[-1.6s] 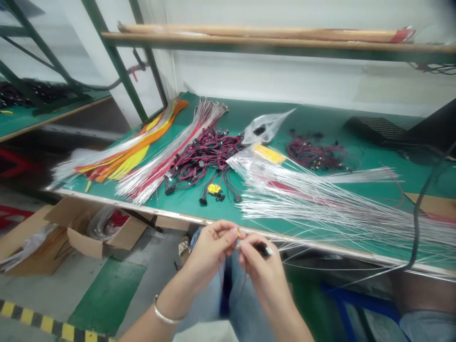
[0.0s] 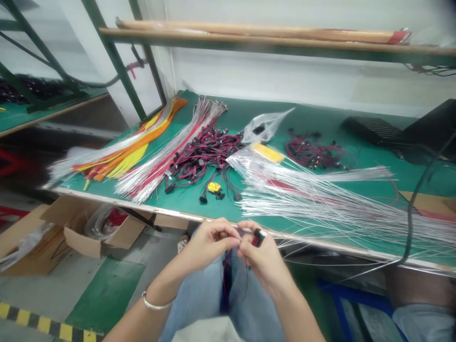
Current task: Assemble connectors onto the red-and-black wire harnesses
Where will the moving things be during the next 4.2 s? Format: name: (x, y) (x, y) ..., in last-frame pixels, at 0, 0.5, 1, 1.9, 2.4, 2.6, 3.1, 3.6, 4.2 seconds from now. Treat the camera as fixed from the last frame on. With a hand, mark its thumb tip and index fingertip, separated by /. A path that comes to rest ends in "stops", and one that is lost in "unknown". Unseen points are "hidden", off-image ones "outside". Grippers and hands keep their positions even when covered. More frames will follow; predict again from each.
small yellow wire sleeve: hidden hidden (252, 252) hidden hidden (253, 269) hidden hidden hidden
left hand: (239, 241)/(240, 244) (228, 232)/(225, 237) (219, 198)/(219, 199) (242, 227)/(239, 229) (246, 231)/(241, 231) (243, 230)/(238, 230) (241, 231)/(239, 229) (241, 227)/(237, 228) (240, 233)/(241, 228)
right hand: (238, 239)/(239, 228) (228, 255)/(232, 258) (251, 229)/(246, 236) (244, 238)/(244, 254) (242, 238)/(243, 251) (242, 237)/(241, 246) (241, 237)/(238, 246) (242, 236)/(241, 247) (241, 238)/(245, 230)

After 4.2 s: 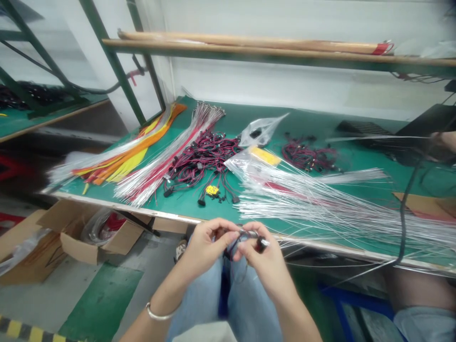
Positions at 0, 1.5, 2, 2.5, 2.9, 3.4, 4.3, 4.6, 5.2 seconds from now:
red-and-black wire harness with black connectors: (240, 241) (229, 241) (236, 246) (240, 258) (240, 254) (237, 258) (238, 252) (237, 254) (238, 257)
left hand: (237, 233)/(237, 229) (173, 206)/(176, 215) unknown
right hand: (237, 238)/(242, 231) (233, 240)/(236, 253) (250, 242)/(252, 253) (250, 222)/(235, 226) (249, 221)/(232, 221) (247, 224)/(230, 223) (252, 221)/(238, 216) (252, 223)/(237, 218) (253, 225)/(235, 219)

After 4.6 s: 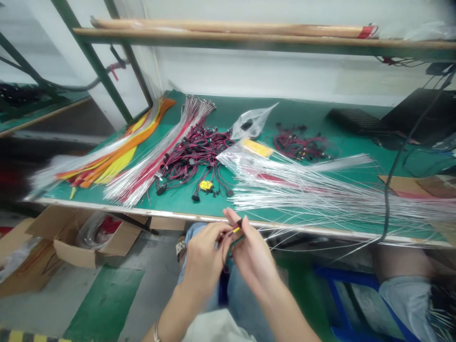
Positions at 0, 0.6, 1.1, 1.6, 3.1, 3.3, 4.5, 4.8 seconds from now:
red-and-black wire harness with black connectors: (231, 245) (232, 248) (231, 248) (231, 247) (230, 240) (232, 240) (221, 250) (215, 256)
left hand: (228, 234)/(233, 232) (226, 242)/(234, 240) (233, 237)/(238, 232) (230, 236)/(237, 235) (234, 234)/(234, 240) (233, 238)/(231, 248) (124, 262)/(131, 261) (238, 336)/(231, 340)
right hand: (244, 214)/(230, 211) (245, 216)/(228, 212) (245, 215)/(228, 210) (245, 215)/(227, 211) (238, 213)/(220, 214) (237, 217)/(228, 225) (229, 229)/(225, 224) (208, 260)/(210, 269)

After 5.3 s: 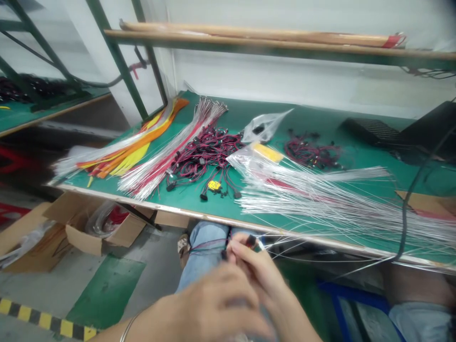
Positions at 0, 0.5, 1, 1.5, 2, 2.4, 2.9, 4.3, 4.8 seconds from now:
red-and-black wire harness with black connectors: (228, 249) (227, 242) (233, 240) (238, 242) (243, 246) (243, 247) (241, 249) (227, 241) (236, 246)
left hand: (250, 328)/(260, 321) (216, 211)/(217, 211) (212, 190)/(208, 191) (231, 214)/(230, 214) (245, 232)/(242, 233) (245, 233)/(241, 232) (245, 234)/(242, 233) (171, 208)/(171, 220) unknown
right hand: (232, 241)/(232, 252) (234, 241)/(232, 253) (244, 237)/(243, 252) (241, 235)/(241, 249) (242, 240)/(243, 253) (242, 239)/(242, 253) (242, 238)/(242, 249) (236, 241)/(235, 254) (249, 243)/(252, 257)

